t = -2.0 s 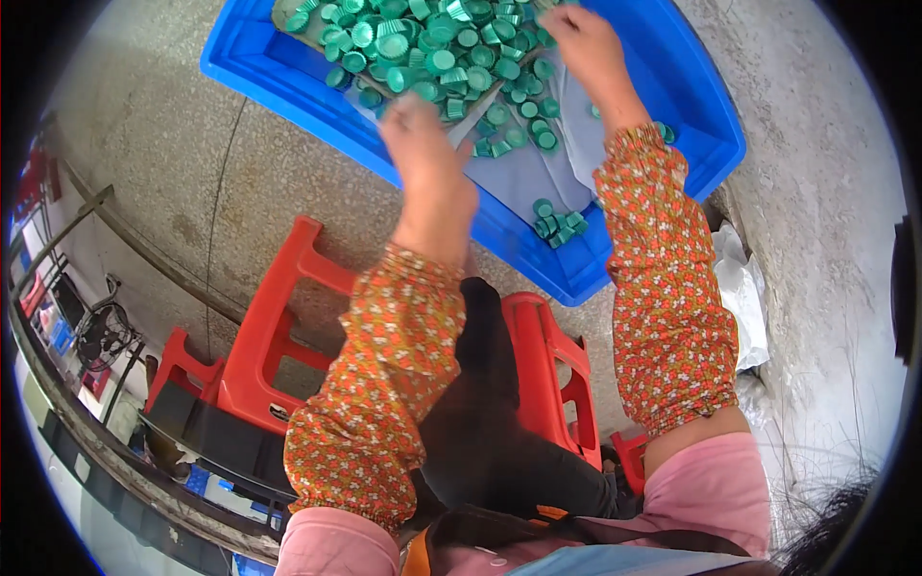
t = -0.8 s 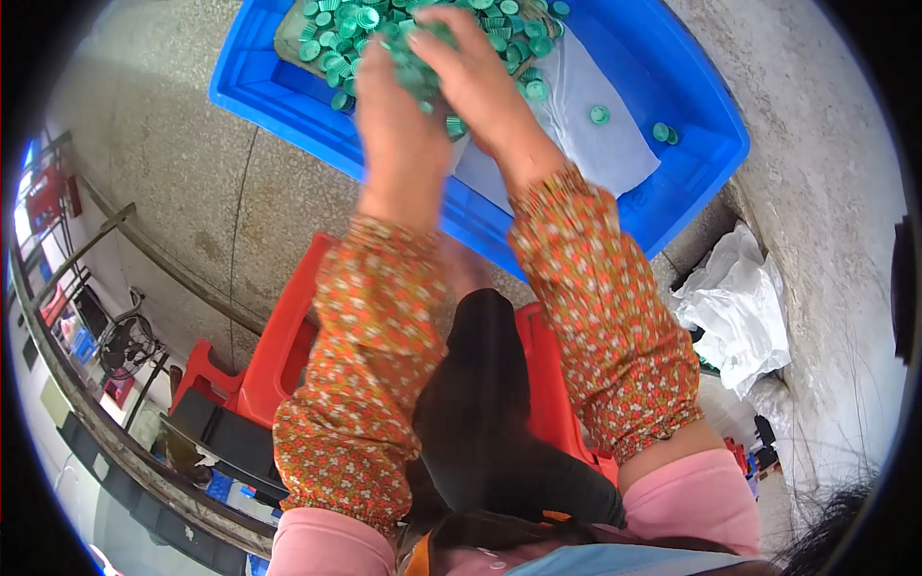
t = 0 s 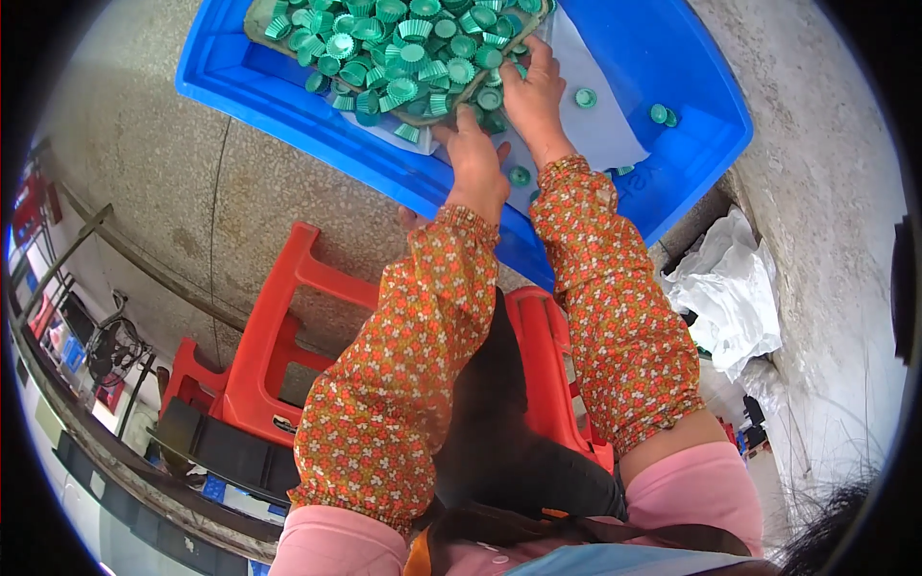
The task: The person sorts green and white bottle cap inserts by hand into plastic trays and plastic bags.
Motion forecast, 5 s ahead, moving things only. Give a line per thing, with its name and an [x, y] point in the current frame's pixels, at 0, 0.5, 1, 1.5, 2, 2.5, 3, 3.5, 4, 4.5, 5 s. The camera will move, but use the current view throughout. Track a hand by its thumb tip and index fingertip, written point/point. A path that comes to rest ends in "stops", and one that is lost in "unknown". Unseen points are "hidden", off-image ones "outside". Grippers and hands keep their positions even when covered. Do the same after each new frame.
tray heaped with green caps: [396, 36] [396, 36] [396, 36] [384, 15] [374, 15] [393, 6] [443, 39] [665, 213] [231, 561] outside outside
left hand: [463, 106]/[448, 111] [466, 89]/[482, 79] [340, 126]/[321, 105] [407, 165]/[364, 116] [411, 164]/[381, 122] [422, 159]/[397, 131] [410, 271]/[400, 229] outside outside outside outside
right hand: [500, 65]/[523, 41] [488, 89]/[496, 75] [505, 54]/[506, 48] [467, 75]/[472, 66] [471, 71]/[482, 71] [473, 73]/[477, 50] [555, 153]/[556, 106] [779, 339]/[794, 249] [642, 572]/outside outside outside

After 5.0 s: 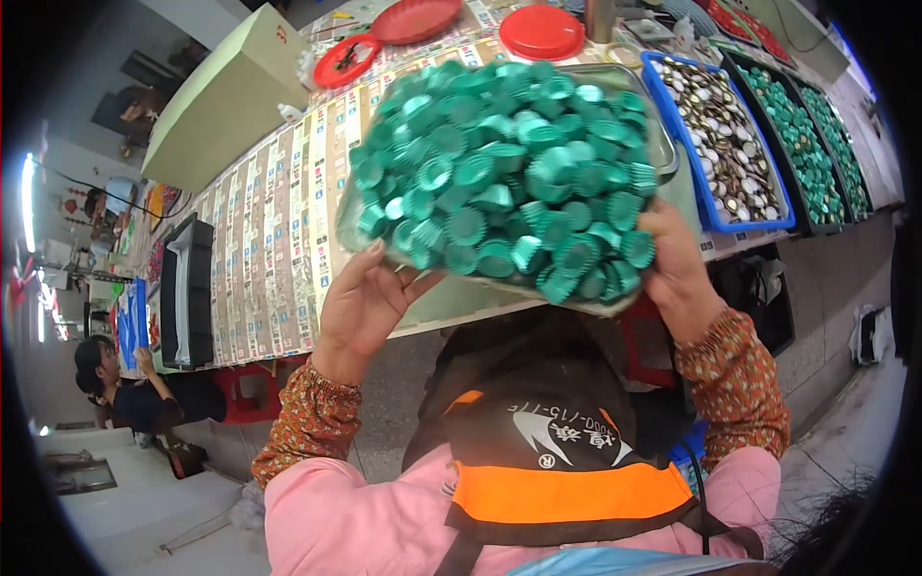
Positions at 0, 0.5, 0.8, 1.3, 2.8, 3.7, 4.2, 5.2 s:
tray heaped with green caps: [497, 180] [368, 168] [358, 175] [362, 174] hidden hidden hidden hidden
left hand: [378, 243]/[405, 218] [313, 251]/[321, 230] [317, 245]/[321, 228] [320, 242]/[339, 237] [792, 348]/[776, 338] [674, 463]/[671, 460] [702, 463]/[703, 462] [684, 454]/[686, 447]
right hand: [620, 220]/[604, 181] [445, 155]/[436, 152] [433, 147]/[436, 143] [434, 149]/[434, 149] [634, 542]/[629, 538] [604, 489]/[613, 480] [634, 489]/[638, 490] [681, 470]/[691, 465]

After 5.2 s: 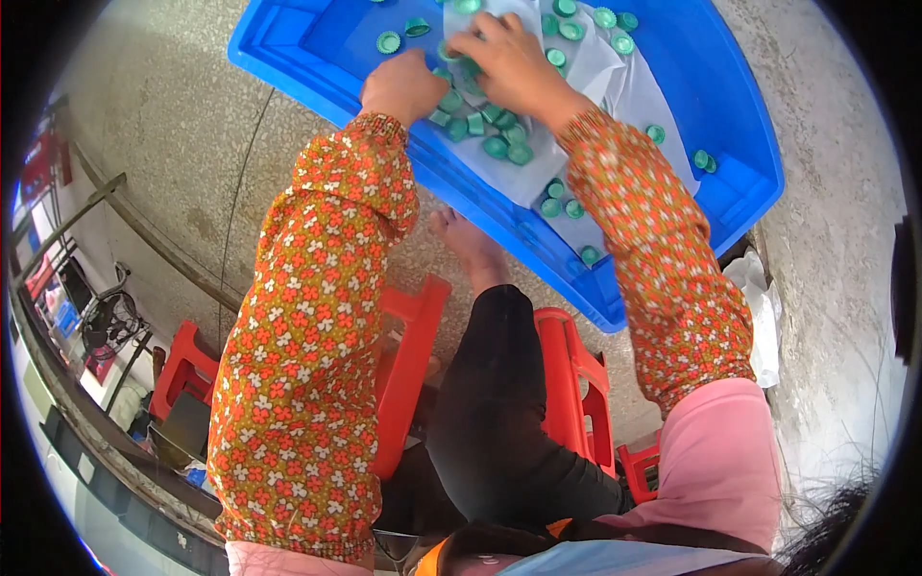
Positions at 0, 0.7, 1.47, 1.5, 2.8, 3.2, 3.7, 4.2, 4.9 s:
white liner sheet: [569, 122] [569, 122] [582, 132] [588, 134] [606, 143] [616, 145] [653, 161] [601, 133] [548, 122]
left hand: [438, 83]/[419, 70] [445, 87]/[423, 65] [490, 107]/[463, 98] [483, 108]/[452, 97] [542, 68]/[514, 20] [543, 111]/[565, 86] [615, 117]/[654, 89] [524, 132]/[543, 101] [401, 48]/[354, 2]
right hand: [485, 71]/[454, 51] [660, 137]/[673, 109] [709, 150]/[714, 149] [712, 151]/[717, 148] [630, 221]/[643, 170] [618, 221]/[617, 192] [613, 213]/[630, 181] [587, 250]/[582, 237] outside

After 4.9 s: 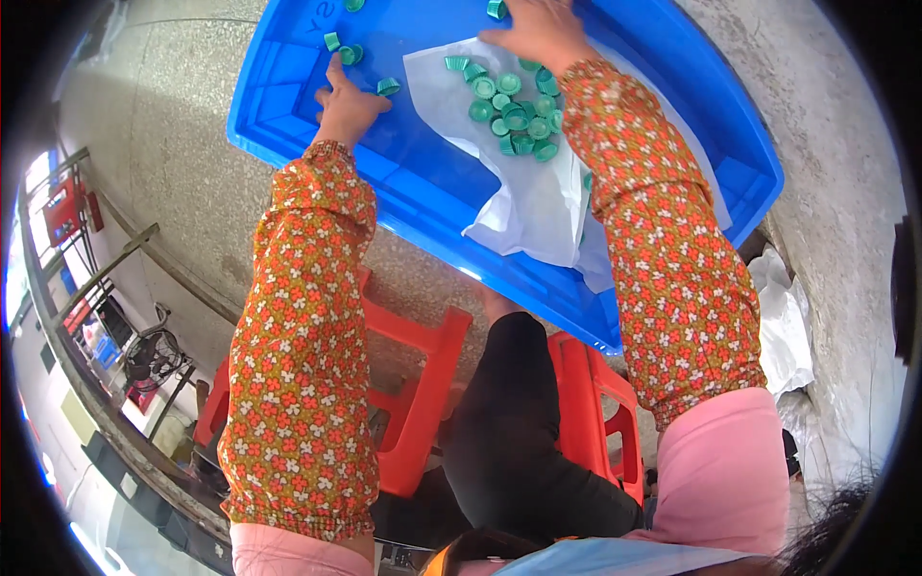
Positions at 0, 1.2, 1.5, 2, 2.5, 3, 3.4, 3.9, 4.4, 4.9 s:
white liner sheet: [530, 158] [530, 158] [530, 158] [530, 158] [530, 158] [530, 158] [530, 158] [552, 151] [522, 136] [534, 133]
left hand: [389, 98]/[339, 59] [409, 121]/[425, 86] [428, 132]/[436, 125] [410, 140]/[409, 133] [413, 136]/[414, 134] [405, 122]/[392, 91] [427, 89]/[411, 42] [416, 69]/[410, 65] [350, 30]/[347, 23] [401, 55]/[372, 56]
right hand: [500, 25]/outside outside outside [361, 22]/[355, 3] [491, 29]/[468, 22] [485, 56]/[464, 45] [627, 74]/[630, 43] [646, 89]/[639, 68] [634, 114]/[651, 58] [647, 206]/[705, 164]

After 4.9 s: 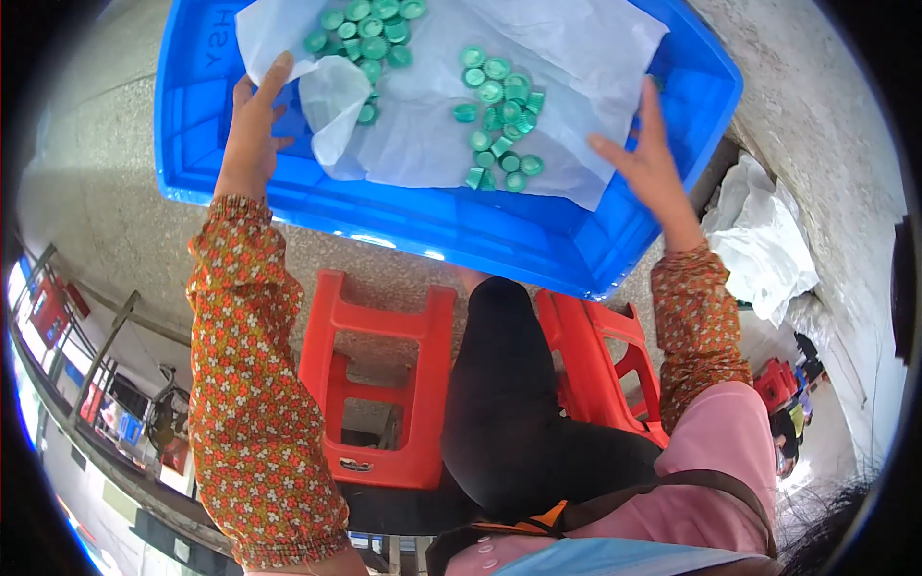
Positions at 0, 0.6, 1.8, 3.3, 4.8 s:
white liner sheet: [447, 94] [442, 95] [424, 85] [413, 59] [576, 192]
left hand: [288, 63]/[268, 73] [300, 99]/[278, 105] [282, 140]/[271, 138] [286, 84]/[284, 66] outside
right hand: [590, 136]/[642, 77] [637, 86]/[624, 61] [525, 184]/[529, 177] [573, 65]/[566, 34] [705, 167]/[667, 80]

